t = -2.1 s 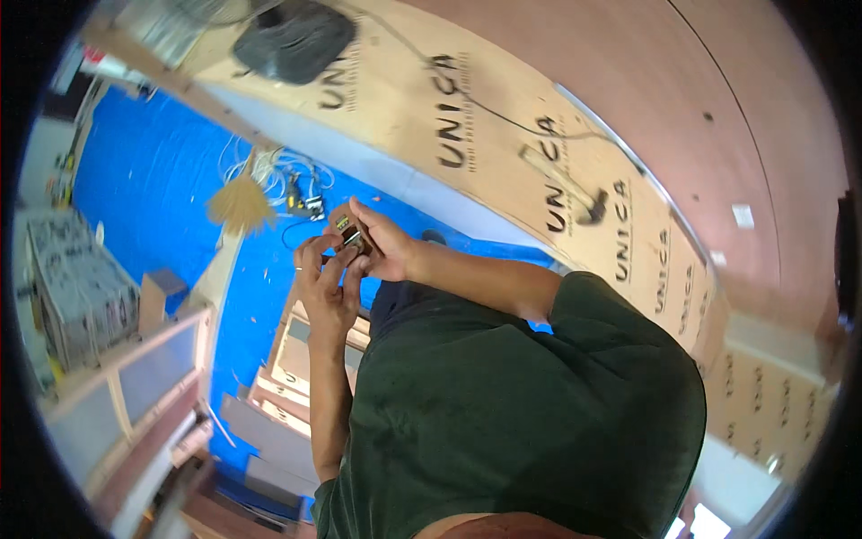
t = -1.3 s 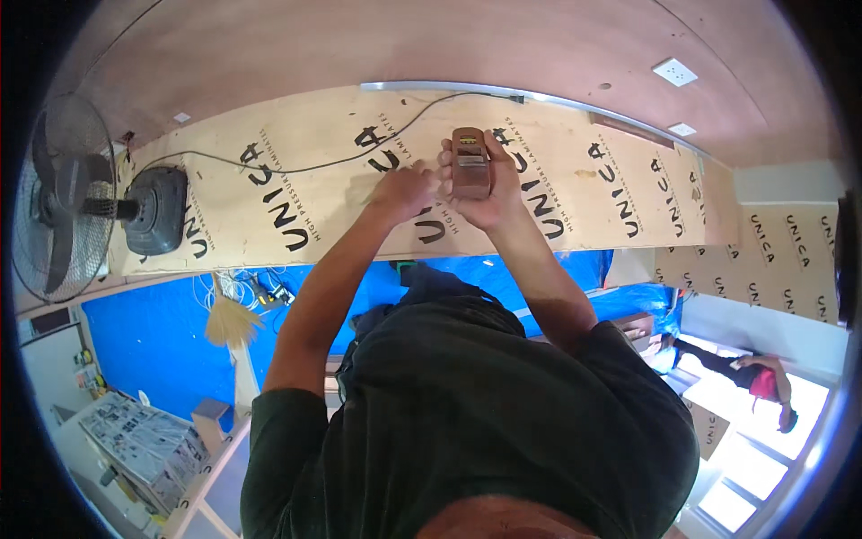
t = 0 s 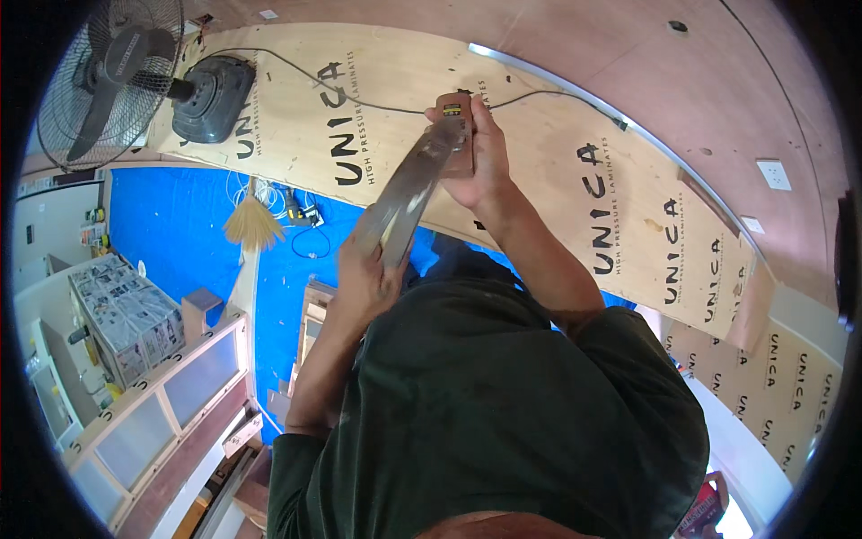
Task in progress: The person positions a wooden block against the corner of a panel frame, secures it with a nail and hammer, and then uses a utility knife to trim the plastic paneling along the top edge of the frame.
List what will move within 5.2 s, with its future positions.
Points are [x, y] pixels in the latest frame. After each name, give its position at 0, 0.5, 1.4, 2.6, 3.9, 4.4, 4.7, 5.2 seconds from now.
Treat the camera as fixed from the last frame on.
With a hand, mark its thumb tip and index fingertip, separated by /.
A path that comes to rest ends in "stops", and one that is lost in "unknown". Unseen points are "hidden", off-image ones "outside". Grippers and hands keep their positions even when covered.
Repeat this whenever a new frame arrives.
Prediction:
small wooden hand plane: [455, 135] [448, 136] hidden [153, 318] [157, 299] [160, 303] [166, 312] [151, 316]
claw hammer with wooden handle: [400, 209] [394, 174] [342, 149] hidden hidden hidden hidden hidden
left hand: [405, 233]/[399, 209] [398, 207]/[396, 200] [384, 181]/[382, 167] [157, 324]/[161, 318] [156, 301]/[160, 304] [159, 305]/[162, 307] [166, 315]/[169, 315] [150, 312]/[155, 317]
right hand: [482, 99]/[447, 106] [474, 98]/[436, 112] [275, 166]/[279, 161] [147, 320]/[148, 314] [123, 166]/[120, 163] [126, 163]/[124, 155] [125, 162]/[124, 153] [173, 210]/[178, 207]

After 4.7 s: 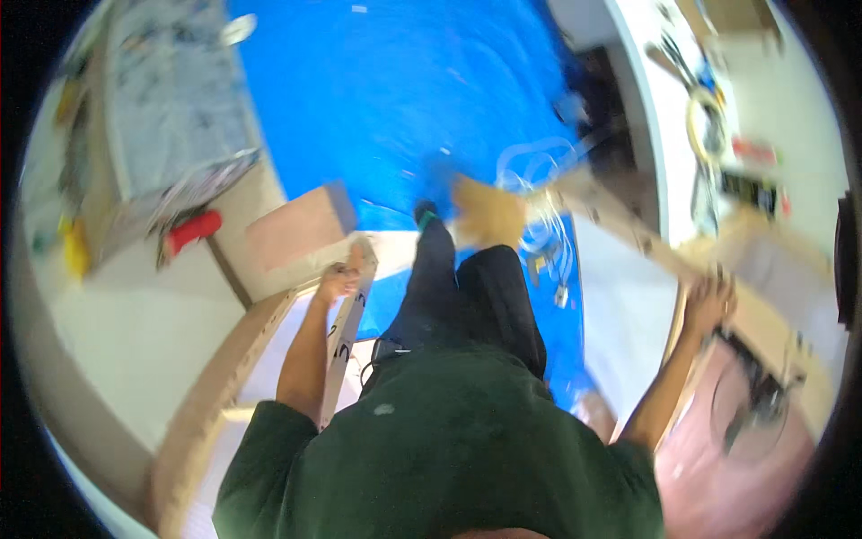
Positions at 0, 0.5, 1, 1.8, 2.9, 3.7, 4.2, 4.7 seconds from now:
small wooden hand plane: [353, 261] [331, 260] [385, 295] [325, 328] hidden [331, 195] [327, 211] [227, 390]
left hand: [357, 272]/[357, 272] [340, 257]/[341, 270] [379, 285]/[393, 288] [324, 315]/[334, 313] [286, 130]/[288, 123] [320, 196]/[331, 189] [311, 216]/[324, 207] [210, 381]/[232, 385]
right hand: [705, 280]/[714, 268] [526, 175]/[526, 171] [402, 12]/[405, 9] [199, 394]/[199, 386] [299, 446]/[296, 447] [287, 478]/[290, 487] [260, 422]/[266, 417] [221, 385]/[231, 380]

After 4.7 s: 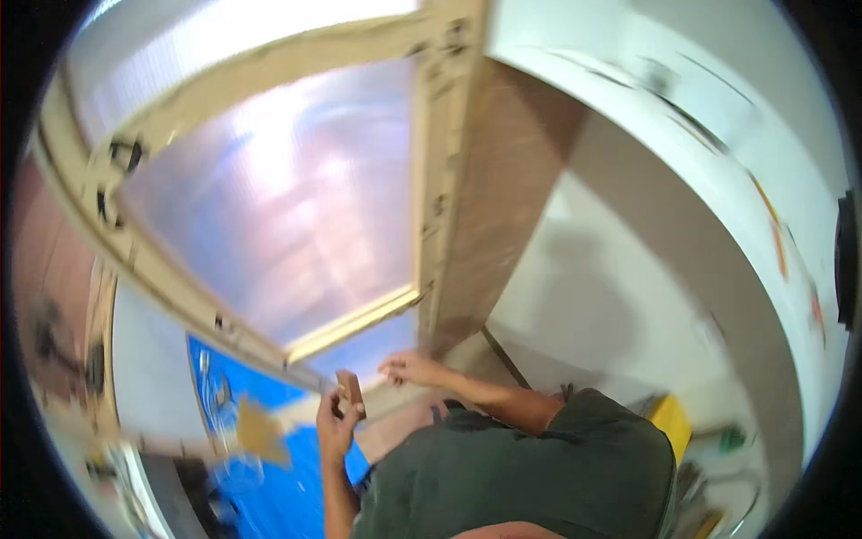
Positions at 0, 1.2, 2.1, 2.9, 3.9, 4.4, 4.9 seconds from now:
right hand: [386, 373]/[380, 373] [477, 456]/[471, 446] [403, 472]/[400, 468] outside [200, 528]/[204, 526] [254, 537]/[258, 534] [271, 535]/[272, 535]

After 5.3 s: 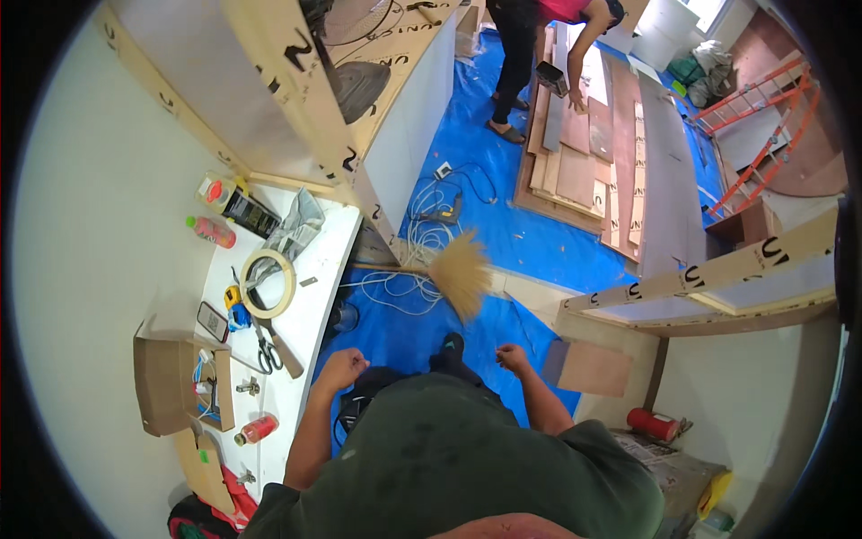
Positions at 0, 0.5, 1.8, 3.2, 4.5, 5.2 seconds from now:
left hand: [368, 366]/[359, 364] [376, 306]/[367, 305] [474, 213]/[471, 222] [631, 183]/[624, 181] [522, 191]/[517, 196] [553, 317]/[556, 318]
right hand: [495, 354]/[494, 354] [496, 357]/[499, 353] [593, 253]/[591, 257] [687, 278]/[685, 280] [618, 183]/[620, 186] [539, 192]/[538, 190]

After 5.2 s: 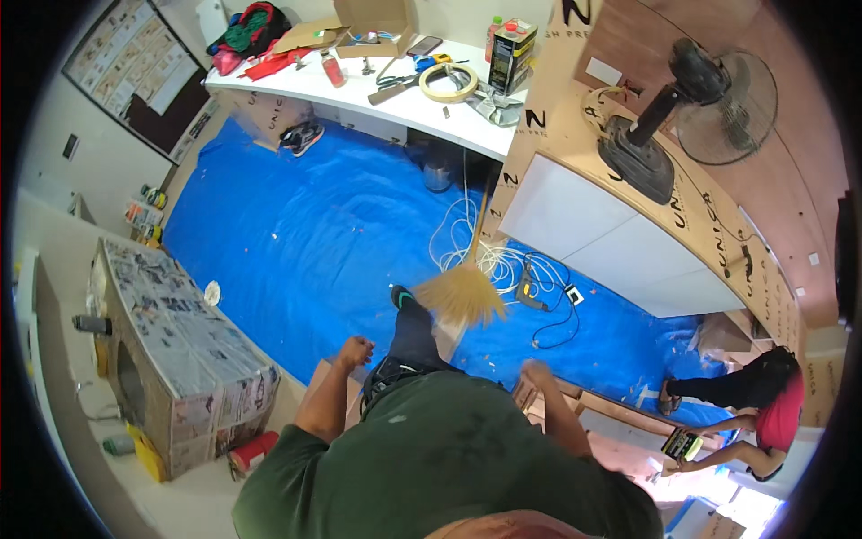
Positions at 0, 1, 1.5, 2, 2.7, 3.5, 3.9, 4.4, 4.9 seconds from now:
red and black utility knife: hidden hidden hidden hidden hidden hidden hidden [124, 346] [144, 368]
left hand: [375, 346]/[374, 350] [194, 29]/[201, 16] [173, 63]/[175, 47] [89, 200]/[76, 183] [187, 309]/[190, 322] [209, 319]/[220, 329] [218, 326]/[227, 335] [105, 327]/[107, 335] [118, 344]/[122, 350]

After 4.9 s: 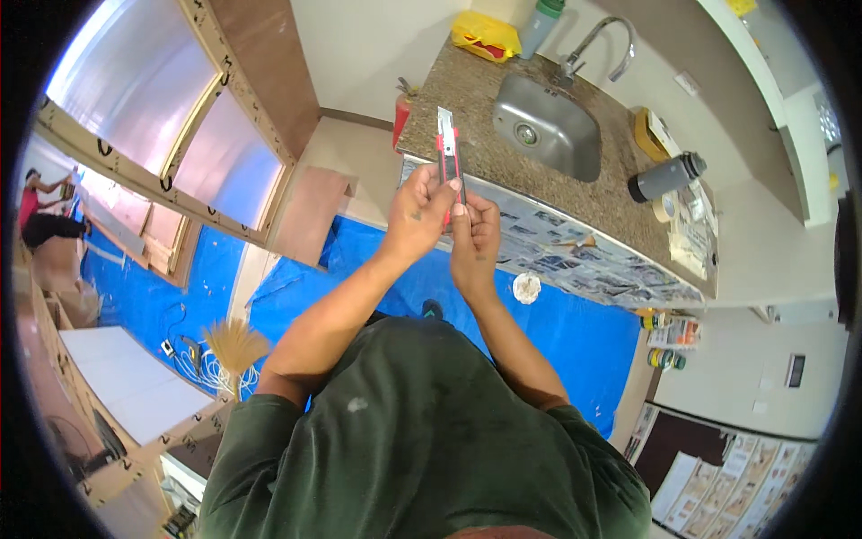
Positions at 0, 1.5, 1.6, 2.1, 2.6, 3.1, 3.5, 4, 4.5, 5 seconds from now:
red and black utility knife: [448, 164] [394, 185] [376, 211] [363, 258] [355, 299] [318, 291] [313, 282] [207, 296] [192, 279] [118, 242]
left hand: [456, 186]/[454, 177] [406, 189]/[413, 207] [390, 217]/[403, 230] [365, 319]/[350, 311] [336, 405]/[329, 404] [308, 452]/[317, 451] [351, 442]/[359, 440] [231, 437]/[239, 440] [159, 386]/[164, 388] [91, 359]/[92, 364]
right hand: [459, 209]/[462, 194] [439, 218]/[435, 216] [431, 222]/[420, 223] [349, 264]/[347, 267] [344, 287]/[348, 288] [312, 290]/[312, 290] [332, 275]/[332, 272] [225, 283]/[229, 282] [240, 278]/[244, 275] [147, 236]/[149, 232]

